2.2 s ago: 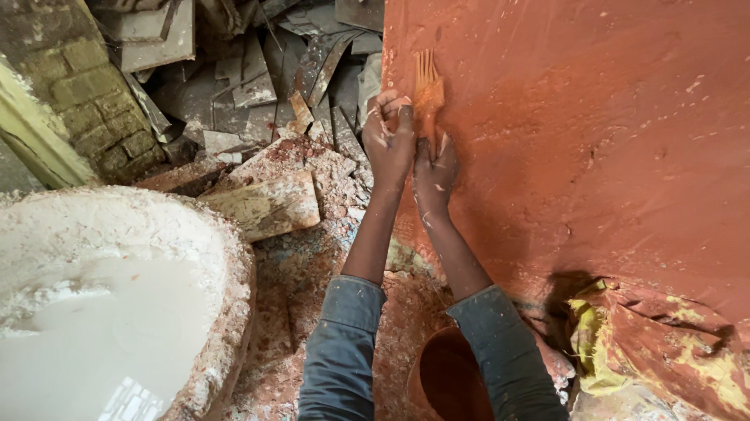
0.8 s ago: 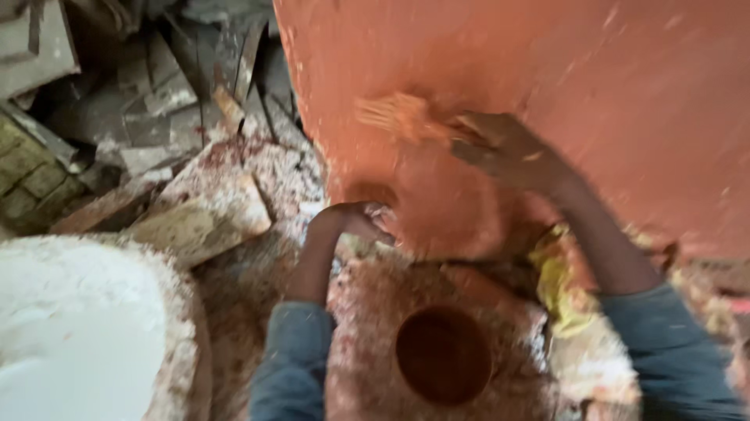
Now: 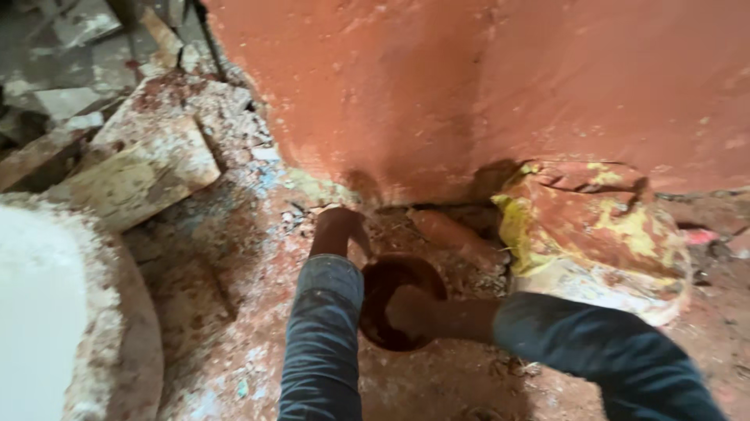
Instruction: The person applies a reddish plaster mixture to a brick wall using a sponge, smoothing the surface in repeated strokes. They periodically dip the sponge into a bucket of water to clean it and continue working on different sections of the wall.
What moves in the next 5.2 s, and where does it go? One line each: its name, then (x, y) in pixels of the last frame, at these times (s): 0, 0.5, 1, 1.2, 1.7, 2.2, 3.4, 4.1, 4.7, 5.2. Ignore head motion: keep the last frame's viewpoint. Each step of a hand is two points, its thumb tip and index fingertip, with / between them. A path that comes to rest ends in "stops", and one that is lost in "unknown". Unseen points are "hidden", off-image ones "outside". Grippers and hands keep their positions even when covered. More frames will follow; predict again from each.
paint-covered orange paintbrush: hidden hidden (403, 261) (418, 200) (416, 199) (443, 214) (437, 201) (456, 192) (415, 196) (441, 198)
left hand: (361, 245)/(355, 220) (365, 242)/(356, 222) (341, 232)/(335, 211) (348, 225)/(348, 197) (376, 235)/(382, 187) (362, 228)/(359, 182) (365, 232)/(363, 185) (368, 226)/(367, 180) (357, 227)/(353, 188) (360, 225)/(354, 192)
right hand: (375, 352)/(379, 336) (389, 321)/(392, 303) (422, 241)/(420, 230) (447, 196)/(446, 184) (428, 220)/(430, 205) (414, 224)/(416, 211) (418, 216)/(421, 206) (447, 208)/(454, 201) (403, 209)/(408, 203) (433, 207)/(440, 203)

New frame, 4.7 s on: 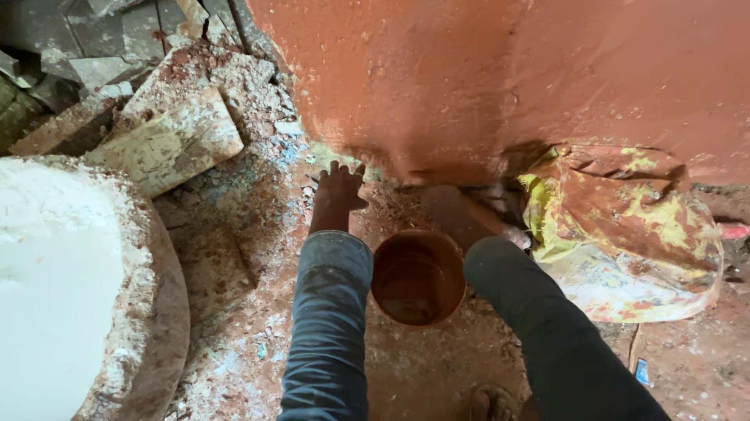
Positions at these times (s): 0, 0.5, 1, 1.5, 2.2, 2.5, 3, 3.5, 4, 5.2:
paint-covered orange paintbrush: (424, 178) (451, 181) (466, 165) (414, 160) (480, 162) (435, 138) (472, 125) (468, 130) (423, 173) hidden
left hand: (364, 207)/(360, 167) (367, 205)/(362, 171) (380, 198)/(378, 175) (369, 191)/(366, 170) (371, 179)/(366, 137) (364, 174)/(349, 116) (354, 181)/(347, 124) (360, 181)/(357, 126) (359, 207)/(357, 157) (387, 206)/(407, 176)
right hand: (411, 190)/(416, 185) (443, 189)/(450, 185) (437, 195)/(444, 194) (433, 191)/(440, 190) (437, 189)/(443, 192) (435, 169)/(441, 167) (472, 159)/(488, 150) (470, 172)/(476, 157) (444, 181)/(448, 176) (416, 286)/(414, 277)

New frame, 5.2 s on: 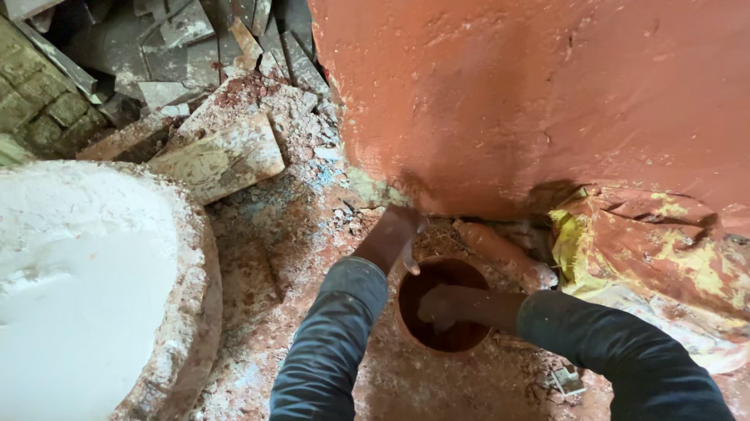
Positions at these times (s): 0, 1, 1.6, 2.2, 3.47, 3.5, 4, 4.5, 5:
paint-covered orange paintbrush: hidden (348, 102) (374, 28) (384, 179) (401, 187) (406, 190) (462, 226) (374, 170) (410, 200)
left hand: (413, 236)/(434, 208) (326, 122)/(305, 114) (341, 134)/(320, 124) (353, 168)/(339, 170) (337, 213)/(327, 169) (336, 214)/(327, 166) (348, 215)/(345, 165) (320, 192)/(325, 196) (328, 215)/(320, 206)
right hand: (436, 318)/(435, 308) (361, 110)/(369, 126) (387, 73)/(400, 42) (379, 170)/(395, 187) (416, 202)/(420, 199) (422, 206)/(425, 204) (461, 238)/(460, 239) (390, 177)/(382, 179) (420, 200)/(417, 206)

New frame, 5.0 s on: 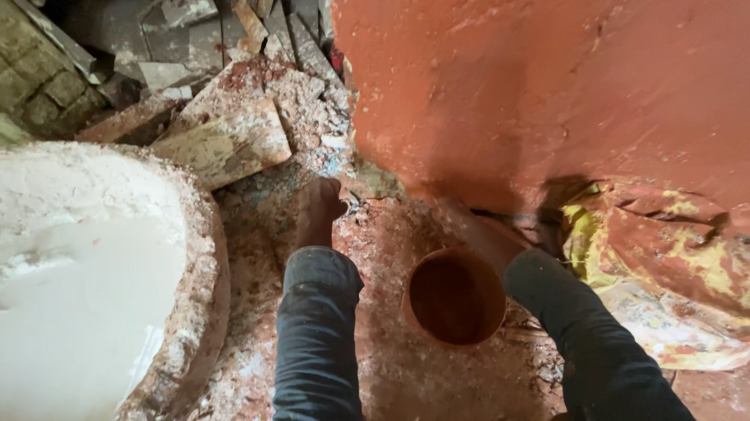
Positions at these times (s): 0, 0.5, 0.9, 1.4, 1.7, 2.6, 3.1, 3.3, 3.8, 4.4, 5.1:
paint-covered orange paintbrush: (424, 191) (425, 186) (386, 127) (452, 220) (429, 176) (433, 184) (419, 125) (423, 114) (421, 111) (404, 101) (406, 107)
left hand: (341, 203)/(334, 194) (360, 204)/(353, 190) (364, 193)/(352, 183) (359, 211)/(353, 193) (363, 202)/(352, 189) (341, 196)/(338, 181) (352, 190)/(345, 174) (354, 186)/(345, 171) (358, 144)/(348, 137) (365, 123)/(352, 109) (366, 124)/(363, 116)
right hand: (435, 191)/(432, 198) (433, 192)/(431, 202) (406, 145)/(410, 148) (450, 214)/(454, 218) (436, 184)/(438, 187) (425, 178)/(427, 182) (425, 145)/(418, 161) (432, 140)/(420, 151) (429, 127)/(422, 144) (408, 119)/(398, 138) (411, 128)/(401, 147)

